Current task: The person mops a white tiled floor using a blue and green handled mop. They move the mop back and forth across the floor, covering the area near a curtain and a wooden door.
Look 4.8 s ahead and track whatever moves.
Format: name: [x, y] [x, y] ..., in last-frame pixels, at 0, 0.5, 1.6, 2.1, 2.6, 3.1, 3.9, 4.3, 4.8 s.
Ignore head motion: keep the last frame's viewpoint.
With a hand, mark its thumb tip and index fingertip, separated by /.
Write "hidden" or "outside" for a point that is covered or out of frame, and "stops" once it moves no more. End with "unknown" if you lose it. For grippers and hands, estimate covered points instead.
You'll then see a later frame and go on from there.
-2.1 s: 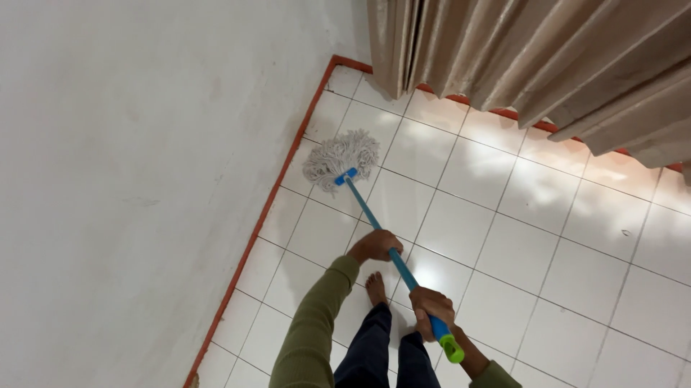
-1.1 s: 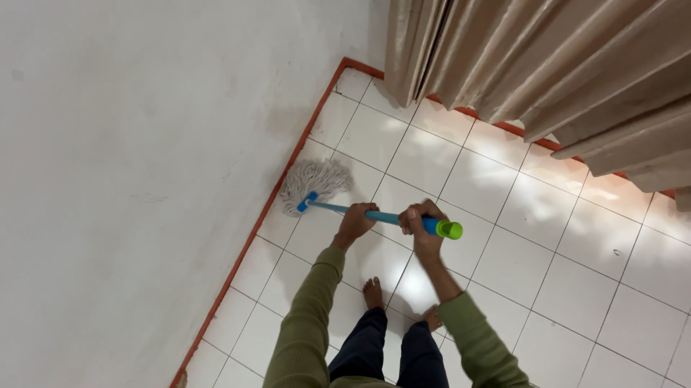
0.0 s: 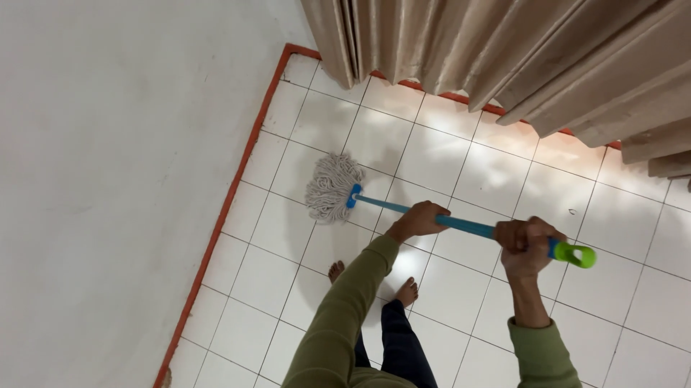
string mop with blue and green handle: [405, 210] [356, 189] [454, 212] [492, 231] [411, 205] [356, 197] [453, 226] [573, 261] [560, 261]
left hand: [447, 224]/[452, 218] [395, 209]/[401, 202] [485, 225]/[492, 215] [534, 252]/[530, 255] [440, 227]/[447, 218] [381, 212]/[384, 210] [471, 235]/[474, 231] [597, 268]/[603, 261] [594, 281]/[584, 283]
right hand: [529, 226]/[527, 248] [459, 212]/[454, 227] [577, 226]/[575, 258] [657, 276]/[657, 297] [510, 239]/[511, 260] [423, 225]/[422, 251] [561, 253]/[563, 278] outside outside

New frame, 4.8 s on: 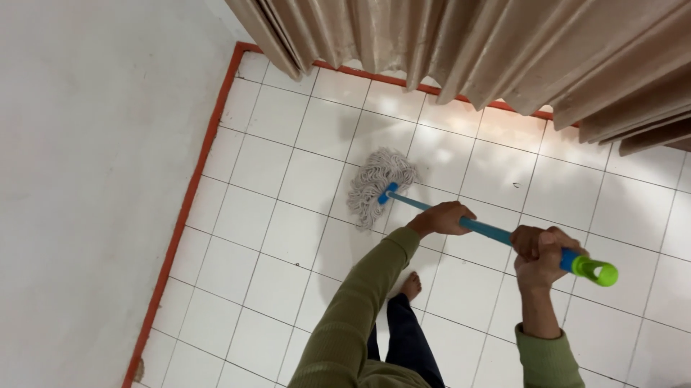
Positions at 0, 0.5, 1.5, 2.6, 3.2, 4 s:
string mop with blue and green handle: [426, 208] [352, 181] [396, 210] [486, 232] [371, 202] [547, 234]
left hand: [473, 230]/[463, 232] [385, 200]/[391, 195] [424, 219]/[428, 211] [523, 245]/[511, 248] [392, 213]/[392, 208] [563, 237]/[570, 235]
right hand: [545, 229]/[539, 252] [412, 214]/[412, 228] [489, 225]/[495, 247] [690, 265]/[658, 277] [460, 211]/[452, 229] outside

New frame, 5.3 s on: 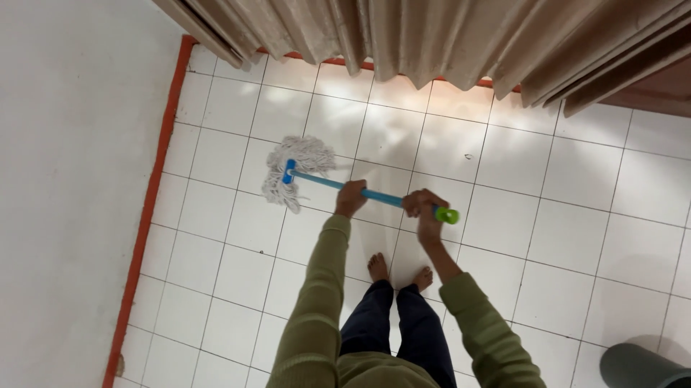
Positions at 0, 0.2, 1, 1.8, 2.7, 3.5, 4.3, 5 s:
string mop with blue and green handle: [339, 185] [339, 188] [501, 212] [511, 234] [406, 223] [631, 240] [618, 251] [463, 230]
left hand: [365, 193]/[366, 194] [363, 196]/[365, 194] [528, 216]/[530, 219] [541, 241]/[533, 246] [415, 228]/[420, 222] [622, 245]/[639, 244] [648, 259]/[632, 264] [465, 231]/[474, 225]
right hand: [417, 193]/[415, 212] [416, 196]/[413, 218] [687, 230]/[677, 254] outside/[690, 286] [499, 250]/[496, 272] outside outside [572, 247]/[569, 269]

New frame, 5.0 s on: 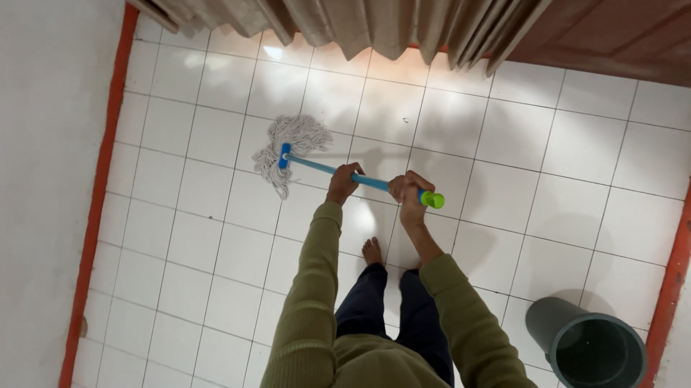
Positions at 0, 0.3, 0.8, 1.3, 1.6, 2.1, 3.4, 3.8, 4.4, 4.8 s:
string mop with blue and green handle: [333, 171] [364, 180] [492, 189] [610, 203] [593, 206] [464, 201] outside outside [529, 233] [483, 234]
left hand: [356, 180]/[364, 174] [390, 187]/[394, 180] [503, 199]/[515, 191] [618, 218]/[633, 220] [608, 217]/[625, 219] [480, 209]/[484, 204] [688, 241]/outside outside [546, 239]/[544, 232] [486, 233]/[486, 231]
right hand: [405, 177]/[402, 197] [456, 183]/[452, 193] [656, 214]/[645, 235] outside outside [589, 231]/[588, 253] outside outside [684, 268]/[681, 280] [604, 260]/[602, 284]

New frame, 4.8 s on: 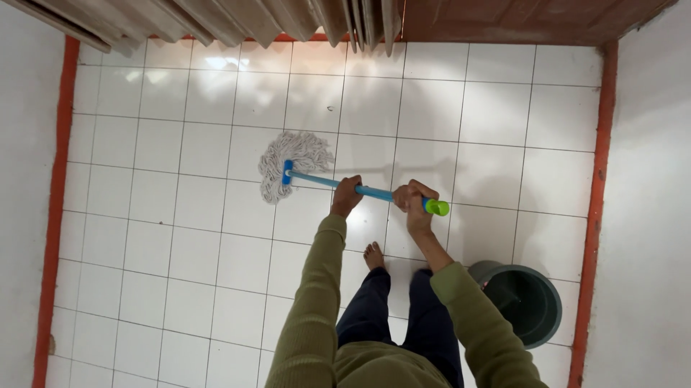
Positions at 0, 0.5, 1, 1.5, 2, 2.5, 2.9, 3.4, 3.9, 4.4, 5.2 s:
string mop with blue and green handle: [336, 184] [413, 188] [549, 207] [517, 212] [403, 203] [362, 206] [416, 206] [554, 210] [646, 235] [588, 228] [487, 217]
left hand: [363, 190]/[362, 189] [434, 191]/[434, 189] [568, 212]/[570, 214] [553, 222]/[546, 226] [426, 211]/[427, 207] [384, 207]/[383, 209] [436, 199]/[433, 206] [558, 215]/[561, 219] [666, 249]/[666, 252] [612, 234]/[606, 238] [495, 213]/[496, 214]
right hand: [408, 185]/[409, 207] [523, 189]/[518, 194] outside outside [516, 223]/[509, 240] [442, 218]/[445, 240] [523, 217]/[521, 239] outside outside outside [630, 228]/[622, 251]

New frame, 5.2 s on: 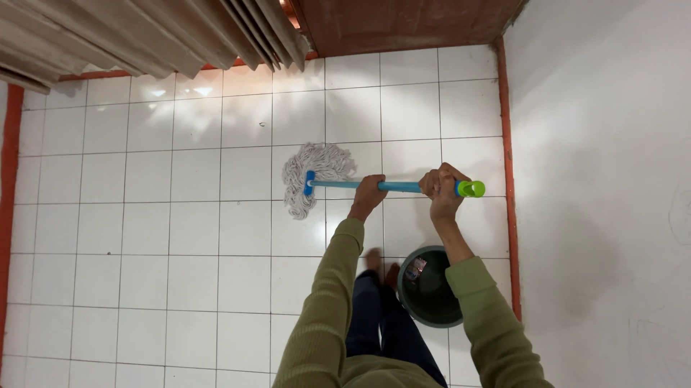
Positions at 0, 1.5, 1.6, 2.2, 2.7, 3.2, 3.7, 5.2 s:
string mop with blue and green handle: [357, 185] [574, 209] [578, 216] [557, 230] [509, 218] [553, 246] [486, 237] [510, 234]
left hand: [384, 188]/[385, 188] [587, 229]/[591, 229] [593, 234]/[595, 236] [578, 252]/[572, 255] [522, 229]/[521, 229] [573, 267]/[571, 268] [516, 262]/[516, 261] [533, 247]/[536, 242]
right hand: [440, 169]/[439, 190] outside outside outside [663, 257]/[650, 282] outside [638, 304]/[646, 324] [643, 274]/[635, 310]

